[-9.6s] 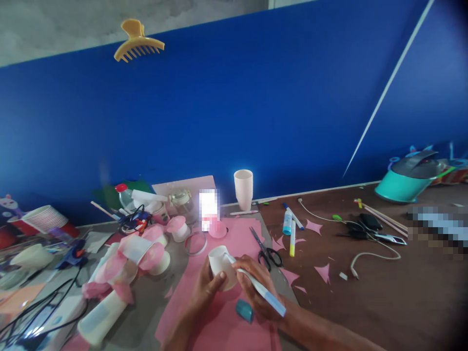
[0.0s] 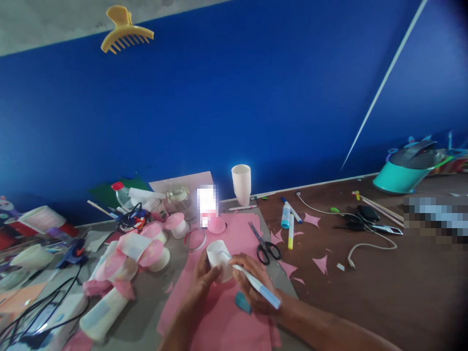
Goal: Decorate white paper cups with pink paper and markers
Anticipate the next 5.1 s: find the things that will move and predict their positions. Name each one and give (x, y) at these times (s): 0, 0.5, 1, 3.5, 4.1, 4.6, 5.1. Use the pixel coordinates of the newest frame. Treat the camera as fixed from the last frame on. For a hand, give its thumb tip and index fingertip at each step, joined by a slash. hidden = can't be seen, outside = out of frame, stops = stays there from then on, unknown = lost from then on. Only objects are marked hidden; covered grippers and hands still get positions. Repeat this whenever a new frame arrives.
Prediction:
white and blue marker: (254, 283) (253, 284) (247, 278) (247, 286) (245, 289) stops
right hand: (236, 271)/(228, 267) (236, 274)/(228, 268) (235, 271)/(227, 262) (237, 282)/(226, 271) (235, 283)/(224, 274) stops

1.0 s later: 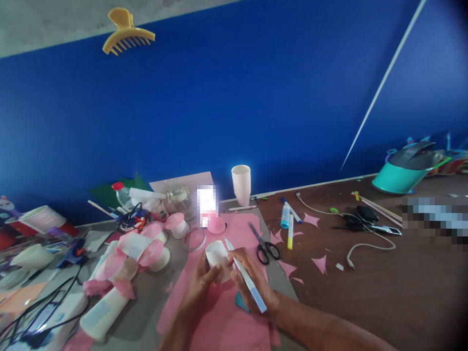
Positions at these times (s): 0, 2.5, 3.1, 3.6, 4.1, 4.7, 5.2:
white and blue marker: (246, 278) (246, 286) stops
right hand: (235, 271)/(227, 262) (237, 282)/(226, 271) (235, 283)/(224, 274) (235, 281)/(223, 273) (233, 282)/(222, 274) (236, 281)/(225, 277) (236, 278)/(224, 274)

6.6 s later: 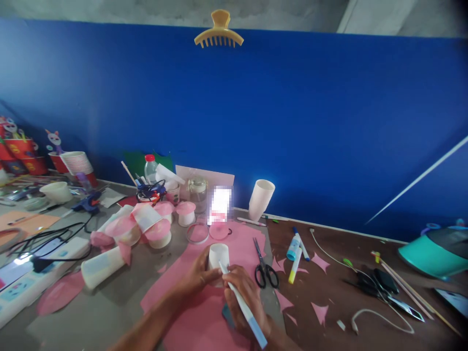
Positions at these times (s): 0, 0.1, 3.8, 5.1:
white and blue marker: (243, 304) (247, 301) (248, 302) (253, 297)
left hand: (225, 269)/(223, 256) (225, 268)/(224, 256) (214, 260)/(223, 252) (219, 262)/(224, 246)

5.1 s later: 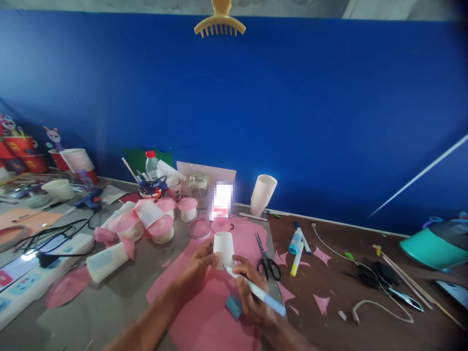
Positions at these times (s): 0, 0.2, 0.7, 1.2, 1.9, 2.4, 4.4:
white and blue marker: (256, 291) (255, 290) (255, 288) (254, 287) (260, 277) (264, 276) (256, 266)
left hand: (222, 257)/(226, 241) (222, 256)/(226, 242) (222, 255)/(227, 242) (223, 256)/(226, 242) (221, 253)/(225, 243) (218, 249)/(223, 237) (216, 245)/(222, 237)
right hand: (241, 278)/(230, 273) (242, 278)/(233, 266) (239, 275)/(230, 275) (242, 273)/(235, 264) (246, 261)/(239, 261) (252, 262)/(242, 267) (247, 257)/(244, 240)

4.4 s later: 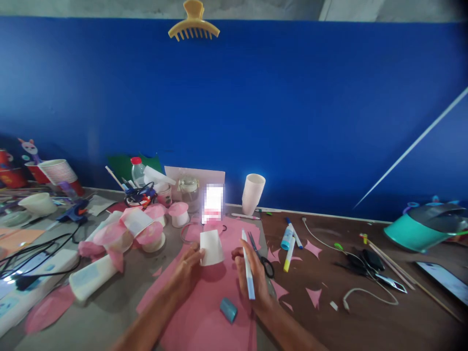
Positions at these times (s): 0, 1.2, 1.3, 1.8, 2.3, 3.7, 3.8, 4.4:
white and blue marker: (248, 266) (245, 248) (247, 247) (244, 248) stops
teal cap: (228, 310) (228, 310) (228, 310) (228, 310) (228, 310) (226, 281) (226, 278) (226, 276)

